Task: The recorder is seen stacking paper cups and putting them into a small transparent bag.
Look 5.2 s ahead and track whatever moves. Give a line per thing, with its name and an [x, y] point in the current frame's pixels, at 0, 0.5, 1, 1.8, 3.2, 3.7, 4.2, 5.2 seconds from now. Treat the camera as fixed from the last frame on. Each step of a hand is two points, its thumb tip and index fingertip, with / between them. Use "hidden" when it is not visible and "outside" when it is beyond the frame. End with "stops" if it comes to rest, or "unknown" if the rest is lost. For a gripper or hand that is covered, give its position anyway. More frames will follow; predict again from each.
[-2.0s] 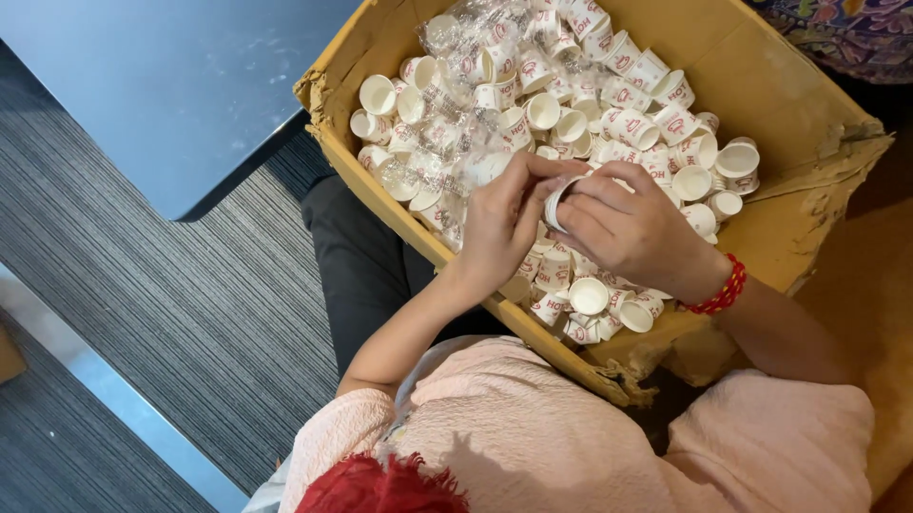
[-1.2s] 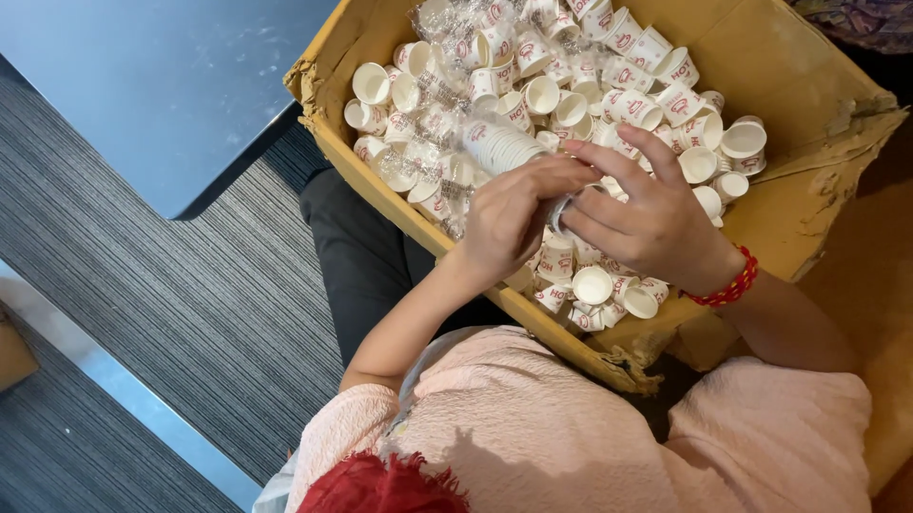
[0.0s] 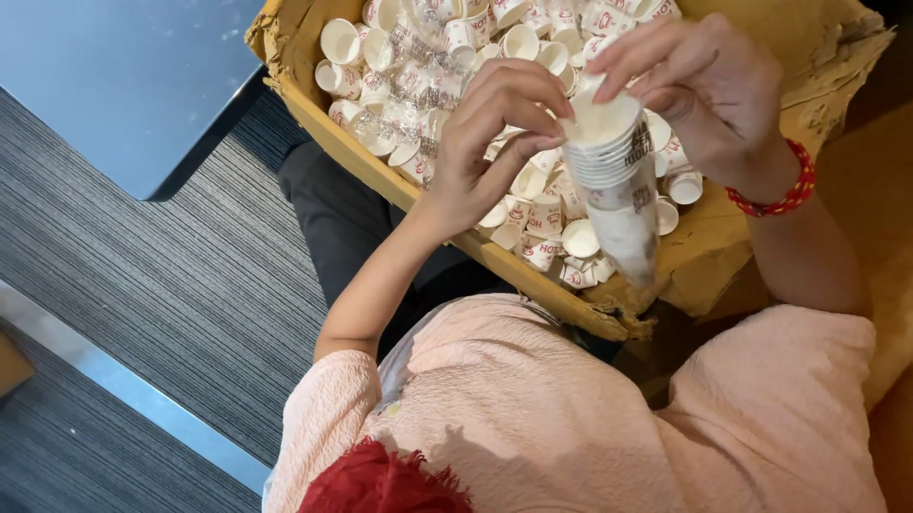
paper cup stack in clear plastic bag: [618, 185] [531, 135] [517, 40] [442, 98] [474, 132] [522, 145] outside hidden
left hand: [563, 140]/[552, 129] [433, 83]/[422, 42] [536, 141]/[432, 30] [362, 52]/[328, 18] [377, 129]/[398, 99] [473, 149]/[430, 70] outside outside
right hand: [649, 103]/[654, 96] [581, 80]/[594, 81] [597, 27]/[598, 28] [496, 185]/[501, 103] [518, 173]/[496, 188] [545, 197]/[561, 182] [563, 179]/[622, 121] [523, 214]/[513, 152]

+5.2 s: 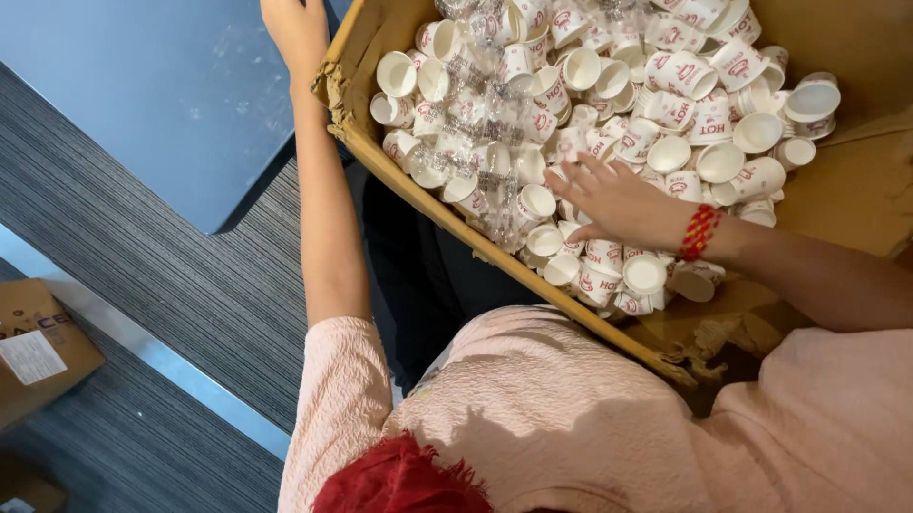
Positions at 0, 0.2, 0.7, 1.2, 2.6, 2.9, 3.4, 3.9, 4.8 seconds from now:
stack of white paper cups: hidden hidden hidden [571, 154] [544, 156] [541, 152] [523, 133] [519, 133] [501, 127]
few nested paper cups: hidden hidden hidden hidden hidden hidden [576, 133] [543, 154] hidden
left hand: outside [297, 20]/[291, 2] [561, 182]/[564, 127] [569, 192]/[552, 132] [555, 185]/[529, 149] [545, 178]/[529, 137] [542, 150]/[514, 124] [524, 144]/[501, 95] [526, 148]/[473, 96]
right hand: [565, 231]/[553, 172] [579, 255]/[551, 208] [590, 262]/[574, 221] [555, 184]/[569, 126] [583, 195]/[564, 186] [568, 201]/[559, 192] [569, 146]/[558, 119] [565, 145]/[543, 123] [563, 208]/[553, 180]

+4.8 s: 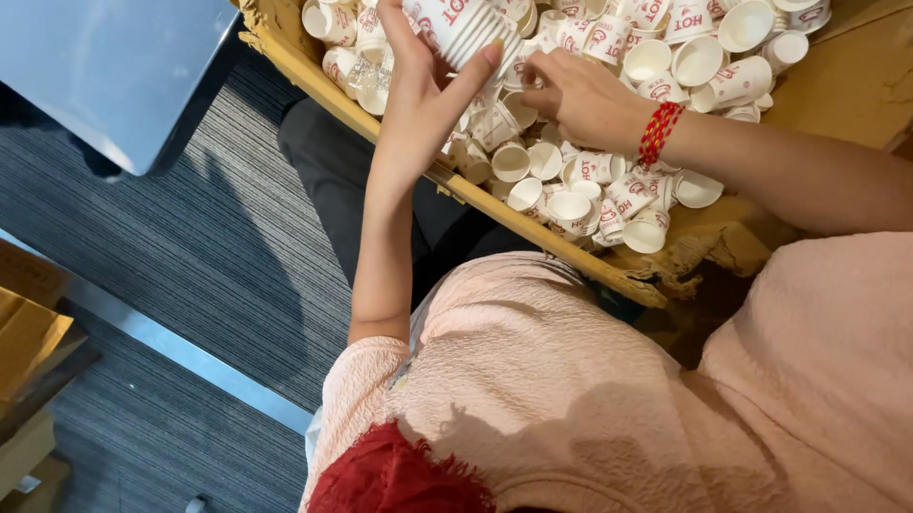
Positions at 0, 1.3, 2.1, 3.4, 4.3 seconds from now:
stack of white paper cups: [459, 26] [523, 101] [495, 76] [439, 41] [394, 53]
few nested paper cups: hidden [554, 20] [502, 14] hidden hidden
left hand: [492, 51]/outside [525, 140]/[519, 44] [496, 114]/[520, 34] [413, 5]/outside [352, 1]/outside
right hand: [544, 126]/[530, 94] [567, 6]/outside [532, 56]/[513, 34] [522, 87]/[504, 77] [419, 63]/[417, 50]

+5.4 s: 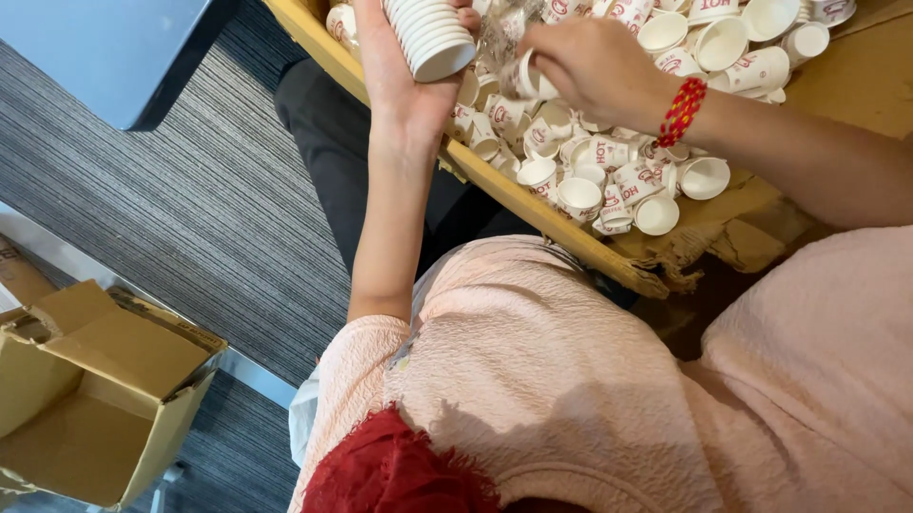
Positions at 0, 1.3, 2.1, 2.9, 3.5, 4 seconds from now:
stack of white paper cups: [427, 29] outside outside [561, 31] [565, 29] [569, 31]
left hand: outside outside [601, 10]/outside [588, 54]/outside [571, 75]/outside [575, 79]/outside
right hand: [540, 58]/[537, 59] outside outside outside [611, 0]/outside [618, 5]/[587, 13]

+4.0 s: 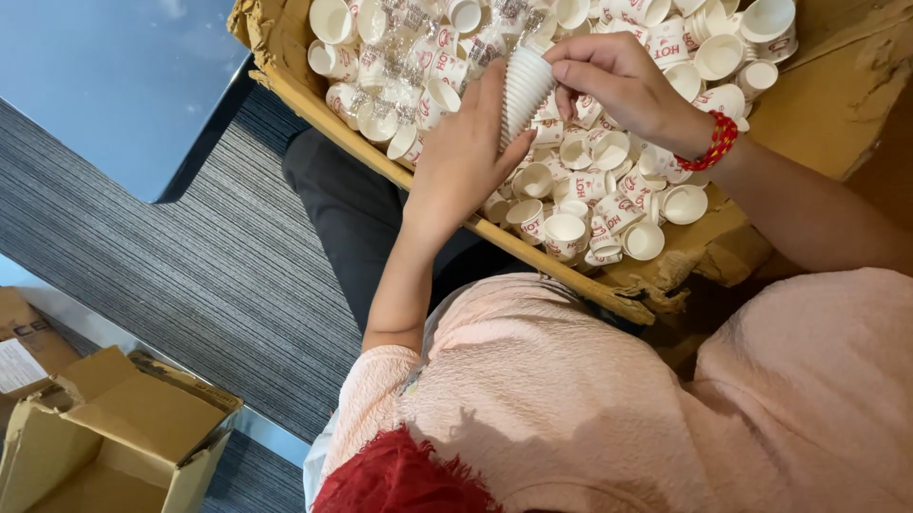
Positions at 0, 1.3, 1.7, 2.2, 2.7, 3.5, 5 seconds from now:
left hand: [532, 134]/[496, 57] [529, 133]/[493, 55] [529, 132]/[495, 58] [536, 131]/[502, 70] [539, 126]/[498, 73] [539, 132]/[498, 76] [502, 82]/[512, 82]
right hand: [561, 71]/[538, 78] [551, 82]/[533, 82] [548, 82]/[533, 82] [542, 92]/[533, 84] [545, 92]/[540, 80] [542, 105]/[543, 90] [536, 111]/[534, 78]

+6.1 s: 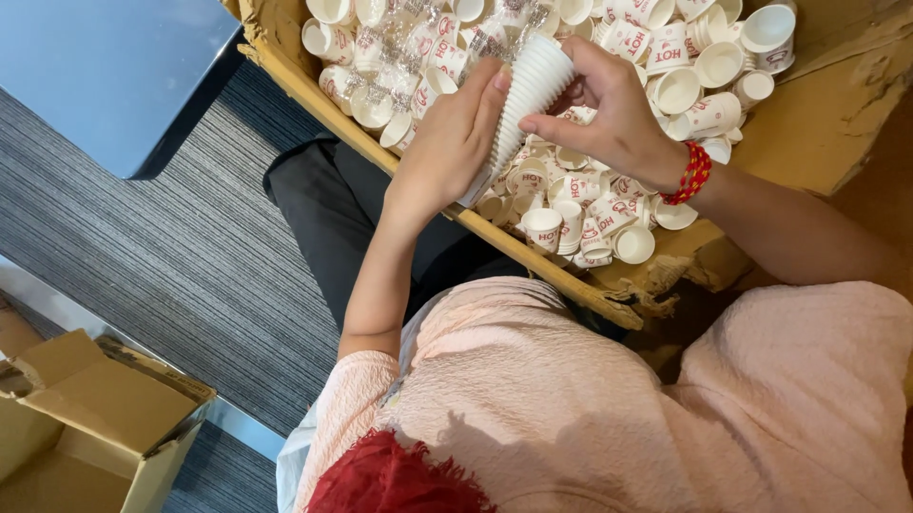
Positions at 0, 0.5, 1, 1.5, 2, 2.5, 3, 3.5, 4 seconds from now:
left hand: [501, 75]/[508, 79] [502, 75]/[507, 75] [502, 75]/[505, 76] [507, 78]/[511, 76] [510, 79]/[514, 80] [512, 83]/[512, 84] [512, 82]/[512, 81] [512, 85]/[507, 86] [556, 125]/[541, 19]
right hand: [525, 124]/[535, 78] [526, 132]/[538, 78] [523, 140]/[538, 59] [523, 145]/[543, 59] [524, 151]/[547, 63] [519, 158]/[550, 60] [517, 162]/[554, 54] [512, 168]/[550, 55] [513, 173]/[547, 50]

